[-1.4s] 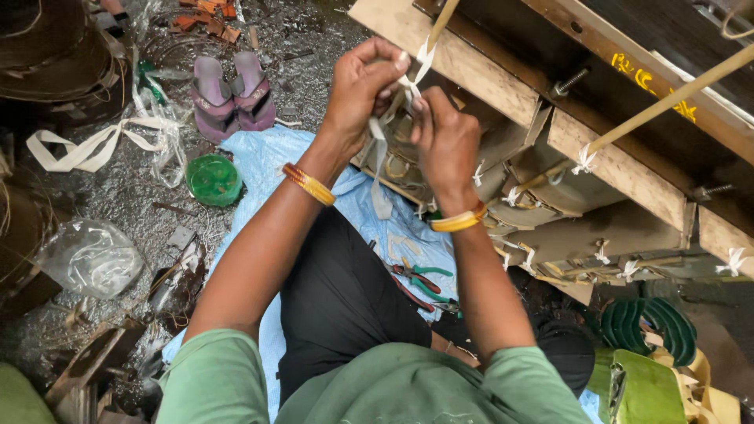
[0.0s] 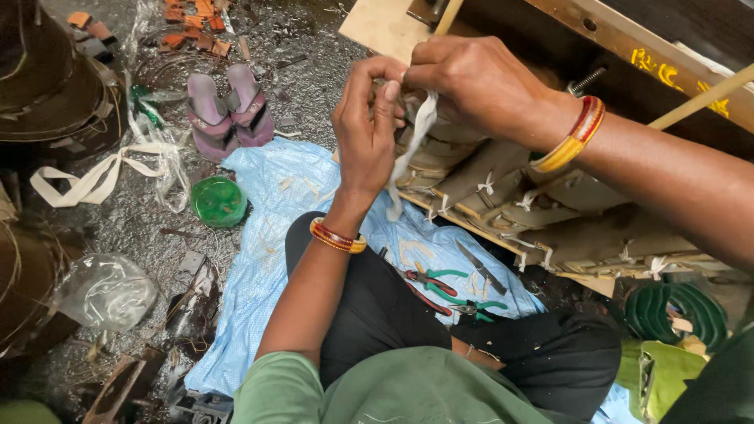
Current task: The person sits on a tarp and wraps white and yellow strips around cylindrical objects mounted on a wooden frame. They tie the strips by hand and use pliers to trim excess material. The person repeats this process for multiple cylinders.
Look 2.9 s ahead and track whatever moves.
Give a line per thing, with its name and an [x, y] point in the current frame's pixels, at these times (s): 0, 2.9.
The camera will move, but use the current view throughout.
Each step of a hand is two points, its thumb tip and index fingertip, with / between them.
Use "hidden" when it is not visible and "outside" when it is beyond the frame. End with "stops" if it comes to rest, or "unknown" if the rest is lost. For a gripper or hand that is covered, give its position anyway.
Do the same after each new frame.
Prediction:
white cloth tape roll: [417, 127] [356, 192]
green-handled pliers: [436, 280] [436, 238]
left hand: [399, 85]/[402, 81] [367, 83]/[363, 99]
right hand: [437, 102]/[415, 88] [429, 252]/[433, 254]

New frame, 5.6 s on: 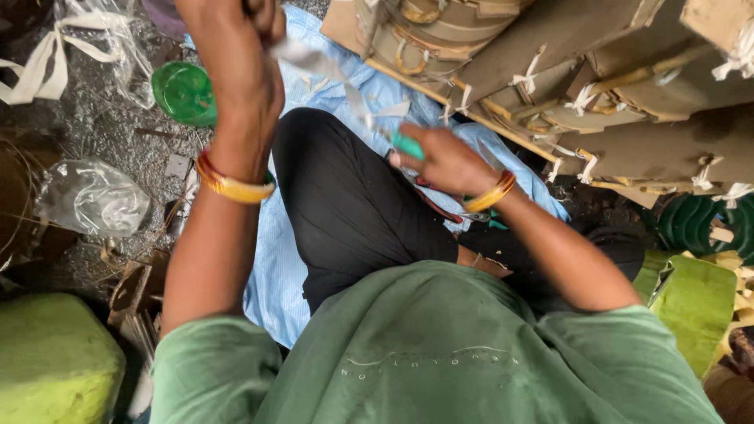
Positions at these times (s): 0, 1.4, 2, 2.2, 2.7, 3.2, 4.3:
white cloth tape roll: [297, 55] [426, 160] [628, 204] [717, 219] [726, 233] stops
green-handled pliers: [404, 144] [355, 151] stops
yellow paper strip: hidden outside outside outside outside [653, 307] [564, 212]
left hand: outside/[255, 7] [420, 155]/[458, 95] [608, 188]/[621, 181] [687, 208]/[721, 207] [644, 245]/[711, 247] [465, 188]/[474, 178] [438, 147]/[417, 144]
right hand: [395, 155]/[407, 143] [462, 192]/[455, 181] [610, 266]/[607, 253] [663, 284]/[677, 280] [704, 275]/[703, 272] [538, 297]/[539, 280] [600, 231]/[599, 225]

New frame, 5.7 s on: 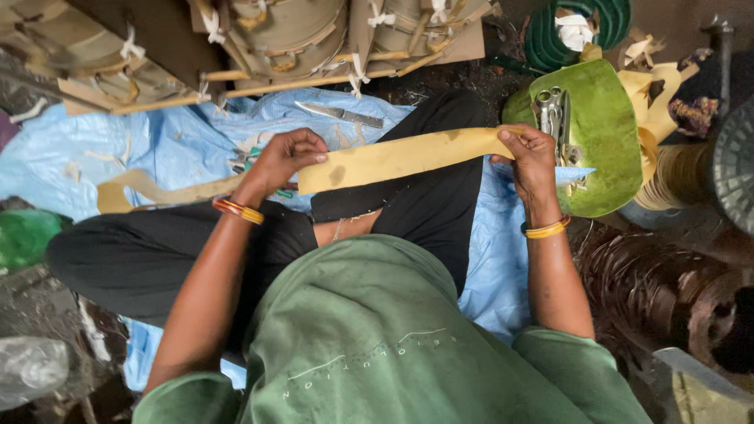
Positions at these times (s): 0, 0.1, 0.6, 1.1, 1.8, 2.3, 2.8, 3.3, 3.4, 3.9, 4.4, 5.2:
yellow paper strip: [401, 158] [410, 156] [504, 207] [465, 186] [431, 163] [425, 165] [409, 164] [427, 168] [398, 171] [289, 176] [310, 161] [341, 140]
green plastic cup: [26, 236] [26, 236] [26, 236] [26, 236] [26, 236] [26, 236] [26, 236] [26, 236] [26, 236] [26, 236] [26, 236] [138, 163]
right hand: [502, 134]/[498, 129] [502, 137]/[498, 132] [488, 174]/[481, 167] [496, 189]/[490, 188] [502, 200]/[501, 198] [500, 195]/[499, 196] [487, 184]/[495, 173] [507, 161]/[509, 154] [507, 145]/[508, 137] [88, 201]/[25, 206] [58, 225]/[21, 245] [214, 195]/[201, 185]

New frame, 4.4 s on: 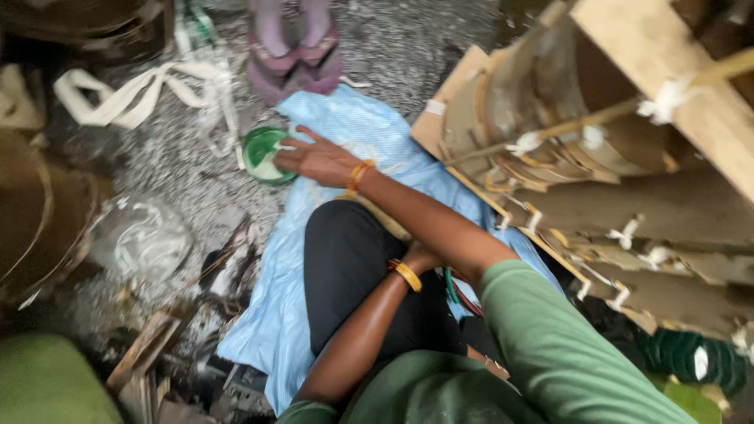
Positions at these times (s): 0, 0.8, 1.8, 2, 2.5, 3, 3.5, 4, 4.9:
yellow paper strip: [489, 291] [485, 287] [441, 260] [469, 274] [485, 285] [518, 304] [513, 295] [504, 224] [522, 197]
green plastic cup: [269, 155] [462, 236] [615, 338] [604, 331] [610, 324] [653, 352] stops
left hand: [452, 242]/[456, 236] [406, 229]/[408, 224] [405, 233]/[410, 229] [432, 249]/[437, 240] [503, 239]/[503, 233] [544, 270]/[548, 261] [523, 250]/[533, 242] [512, 155]/[513, 103] [532, 71]/[539, 51]
right hand: [292, 165]/[258, 156] [468, 292]/[478, 284] [596, 363]/[601, 349] [582, 342]/[583, 336] [592, 342]/[596, 324] [589, 335]/[619, 326] [561, 269]/[562, 246] [538, 177]/[533, 170] [552, 112]/[546, 105]

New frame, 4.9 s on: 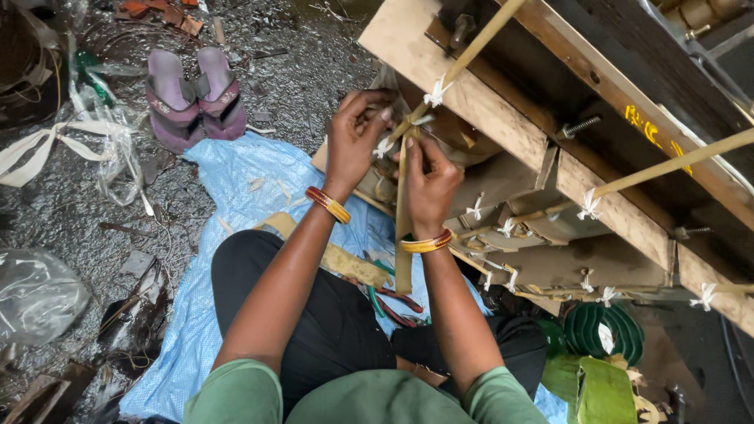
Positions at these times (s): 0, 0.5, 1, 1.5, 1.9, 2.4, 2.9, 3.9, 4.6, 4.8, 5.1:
yellow paper strip: [404, 212] [414, 182] [437, 161] [466, 226] [360, 199] [346, 108] [334, 93] [424, 128] [366, 165] [365, 189] [329, 183]
left hand: [389, 111]/[390, 96] [402, 122]/[400, 119] [401, 139]/[397, 133] [379, 151]/[394, 128] [394, 140]/[391, 119] [397, 123]/[398, 112] [406, 118]/[404, 108] [413, 115]/[410, 101] [392, 130]/[399, 108] [395, 121]/[398, 115] [393, 121]/[387, 111]
right hand: [409, 140]/[405, 136] [407, 163]/[413, 151] [437, 173]/[447, 179] [374, 170]/[387, 169] [383, 162]/[385, 154] [408, 143]/[413, 140] [415, 141]/[422, 126] [437, 169]/[450, 146] [347, 196]/[370, 192] [389, 205]/[394, 181] [402, 153]/[419, 128]

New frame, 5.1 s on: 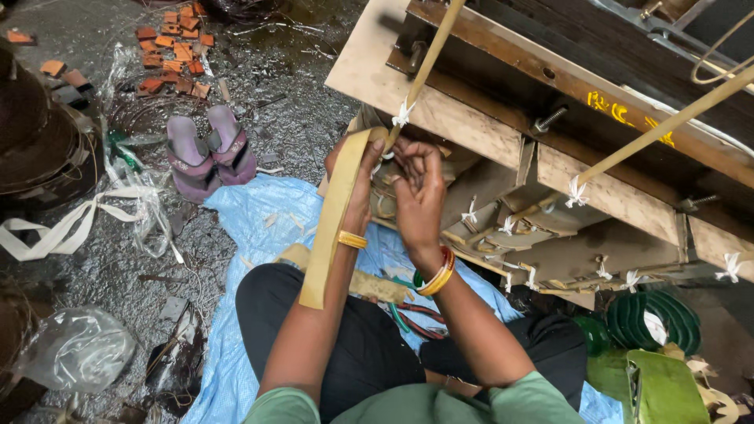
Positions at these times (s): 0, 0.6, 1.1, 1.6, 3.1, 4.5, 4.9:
yellow paper strip: [333, 212] [330, 142] [327, 125] [419, 160] [321, 128] [320, 149] [310, 90]
left hand: [383, 146]/[376, 138] [385, 140]/[387, 134] [385, 131]/[385, 127] [392, 132]/[392, 125] [384, 131]/[384, 129] [377, 126]/[380, 135] [372, 128]/[374, 126]
right hand: [394, 174]/[405, 149] [398, 163]/[402, 130] [392, 151]/[402, 138] [431, 183]/[449, 174] [404, 138]/[403, 124] [384, 237]/[388, 206] [377, 144]/[375, 133]

